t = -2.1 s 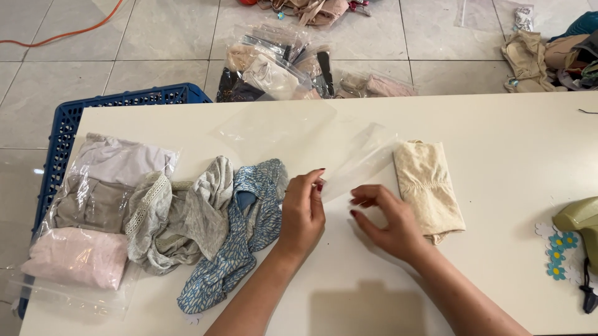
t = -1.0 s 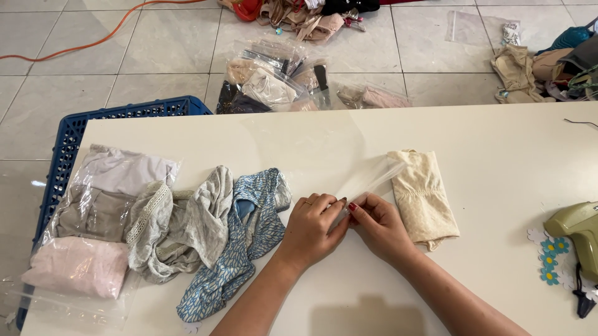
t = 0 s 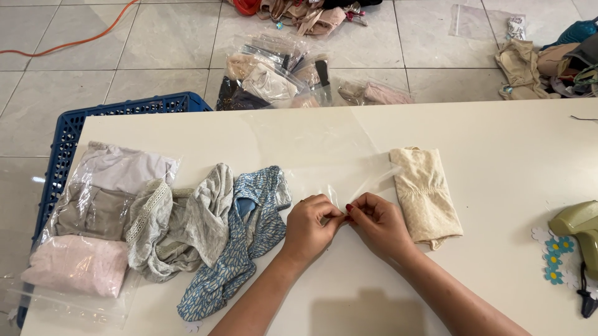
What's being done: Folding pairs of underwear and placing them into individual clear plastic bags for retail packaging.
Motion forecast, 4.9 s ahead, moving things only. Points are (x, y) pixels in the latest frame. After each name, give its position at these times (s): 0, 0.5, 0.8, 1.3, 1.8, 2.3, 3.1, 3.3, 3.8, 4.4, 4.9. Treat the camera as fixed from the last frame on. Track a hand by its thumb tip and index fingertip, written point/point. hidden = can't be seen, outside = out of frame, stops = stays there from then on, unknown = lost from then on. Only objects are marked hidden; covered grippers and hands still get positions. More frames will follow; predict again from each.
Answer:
clear plastic zip bag: (320, 159) (320, 157) (320, 157) (321, 159) (320, 157) (315, 158) (325, 151) (326, 148) (322, 142) stops
folded cream underwear: (425, 194) (425, 194) (425, 194) (425, 194) (425, 194) (425, 194) (425, 194) (425, 194) (425, 194) (422, 200) (413, 209)
left hand: (346, 217)/(340, 221) (346, 214)/(341, 215) (348, 216)/(342, 219) (346, 214)/(340, 217) (348, 216)/(340, 220) (350, 219)/(341, 224) (308, 190)/(315, 198) (312, 190)/(324, 193) (304, 185)/(305, 163) (307, 193)/(321, 163) (312, 188)/(317, 167)
right hand: (351, 211)/(349, 215) (353, 210)/(350, 214) (347, 211)/(347, 213) (355, 210)/(352, 215) (351, 213)/(354, 203) (357, 211)/(365, 190) (358, 208)/(367, 187) (356, 209)/(364, 192) (429, 175)/(447, 160) (412, 198)/(445, 187) (412, 198)/(422, 175)

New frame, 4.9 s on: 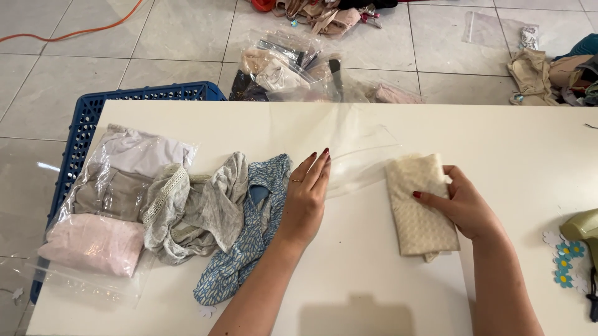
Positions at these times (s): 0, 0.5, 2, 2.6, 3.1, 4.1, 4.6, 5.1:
clear plastic zip bag: (335, 135) (348, 140) (365, 142) (363, 143) (363, 144) (370, 162) (373, 164) (369, 161)
folded cream underwear: (421, 206) (391, 240) (378, 160) (368, 158) (361, 157) (360, 147) (348, 122) (339, 115)
left hand: (325, 180)/(332, 159) (338, 192)/(359, 169) (354, 204)/(379, 185) (357, 200)/(378, 181) (360, 201)/(380, 184) (392, 227)/(406, 211) (391, 231)/(405, 221) (386, 230)/(399, 218)
right hand: (422, 196)/(431, 174) (394, 221)/(379, 183) (386, 187)/(383, 177) (390, 201)/(371, 186) (354, 180)/(346, 154) (330, 168)/(333, 141) (318, 144)/(319, 116) (318, 139)/(320, 111)

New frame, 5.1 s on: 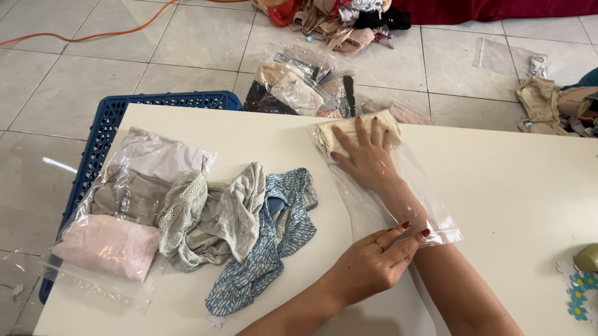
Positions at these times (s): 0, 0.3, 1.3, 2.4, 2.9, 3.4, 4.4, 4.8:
clear plastic zip bag: (385, 181) (381, 181) (380, 164) (404, 176) (402, 175) (404, 172) (410, 185) (403, 198)
folded cream underwear: (359, 133) (400, 135) stops
left hand: (402, 254)/(416, 242) (397, 247)/(413, 233) (373, 232)/(381, 228) (366, 228)/(376, 218) (343, 217)/(337, 192) (338, 212)/(343, 188) (376, 241)/(363, 224) (384, 260)/(374, 233)
right hand: (332, 155)/(335, 127) (349, 194)/(358, 158) (383, 206)/(383, 183) (394, 222)/(398, 193) (365, 230)/(378, 195) (378, 217)/(368, 204) (381, 210)/(386, 195) (368, 214)/(356, 193)

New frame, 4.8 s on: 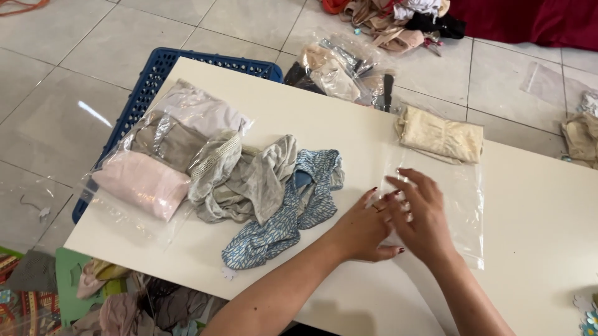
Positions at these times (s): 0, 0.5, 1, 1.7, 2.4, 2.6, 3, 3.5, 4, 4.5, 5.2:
grey lace-trimmed underwear: (241, 179) (241, 179) (241, 179) (272, 181) (391, 191) (392, 188) (402, 177) (387, 182) (392, 192) (420, 186) (436, 152)
left hand: (398, 251)/(392, 226) (392, 246)/(404, 211) (387, 242)/(395, 214) (390, 243)/(385, 224) (383, 215)/(390, 180) (352, 182)/(365, 177) (314, 157)/(284, 110) (387, 203)/(377, 143) (342, 171)/(360, 142) (345, 185)/(355, 158) (354, 147)/(369, 108)
right hand: (392, 203)/(386, 180) (251, 212)/(252, 176) (254, 189)/(259, 165) (314, 154)/(305, 142) (427, 181)/(417, 158) (462, 176)/(450, 157) (522, 177)/(495, 156) (437, 209)/(401, 159) (457, 208)/(418, 167) (513, 203)/(478, 158) (512, 164)/(522, 138)

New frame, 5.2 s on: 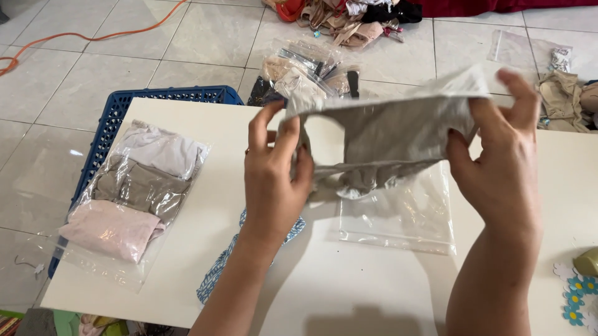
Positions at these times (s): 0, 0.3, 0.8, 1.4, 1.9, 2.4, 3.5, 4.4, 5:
grey lace-trimmed underwear: (388, 140) (372, 158) (388, 202) (375, 220) (365, 220) (366, 236) (404, 197) (408, 202) (389, 201)
left hand: (301, 153)/(302, 114) (288, 174)/(305, 152) (281, 194)/(288, 193) (327, 212)/(333, 191) (311, 207)/(322, 203) (332, 213)/(354, 205) (255, 198)/(276, 199) (267, 217)/(263, 212) (264, 210)/(265, 195)
right hand: (458, 138)/(461, 112) (455, 150)/(445, 135) (550, 152)/(528, 154) (392, 192)/(392, 166) (381, 242)/(365, 234) (394, 235)/(389, 241) (552, 193)/(551, 182) (548, 221)/(546, 189) (548, 195)/(530, 190)

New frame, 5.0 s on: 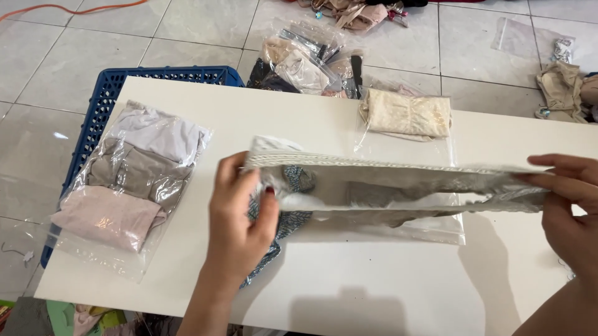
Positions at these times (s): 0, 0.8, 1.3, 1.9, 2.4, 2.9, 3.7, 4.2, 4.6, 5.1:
grey lace-trimmed underwear: (397, 189) (400, 189) (418, 212) (343, 205) (342, 196) (348, 193) (349, 195) (340, 194) (341, 195) (334, 211)
blue patterned underwear: (282, 217) (282, 217) (282, 217) (282, 217) (282, 217) (282, 217) (282, 217) (203, 203) (210, 209) (210, 209)
left hand: (273, 196)/(273, 180) (228, 186)/(232, 185) (284, 281)/(287, 266) (253, 264)/(243, 234) (251, 273)/(257, 238) (277, 213)/(284, 200) (288, 204)/(285, 176) (245, 178)/(243, 163) (277, 212)/(276, 184) (261, 235)/(266, 205)
right hand: (553, 186)/(536, 180) (587, 176)/(573, 168) unknown

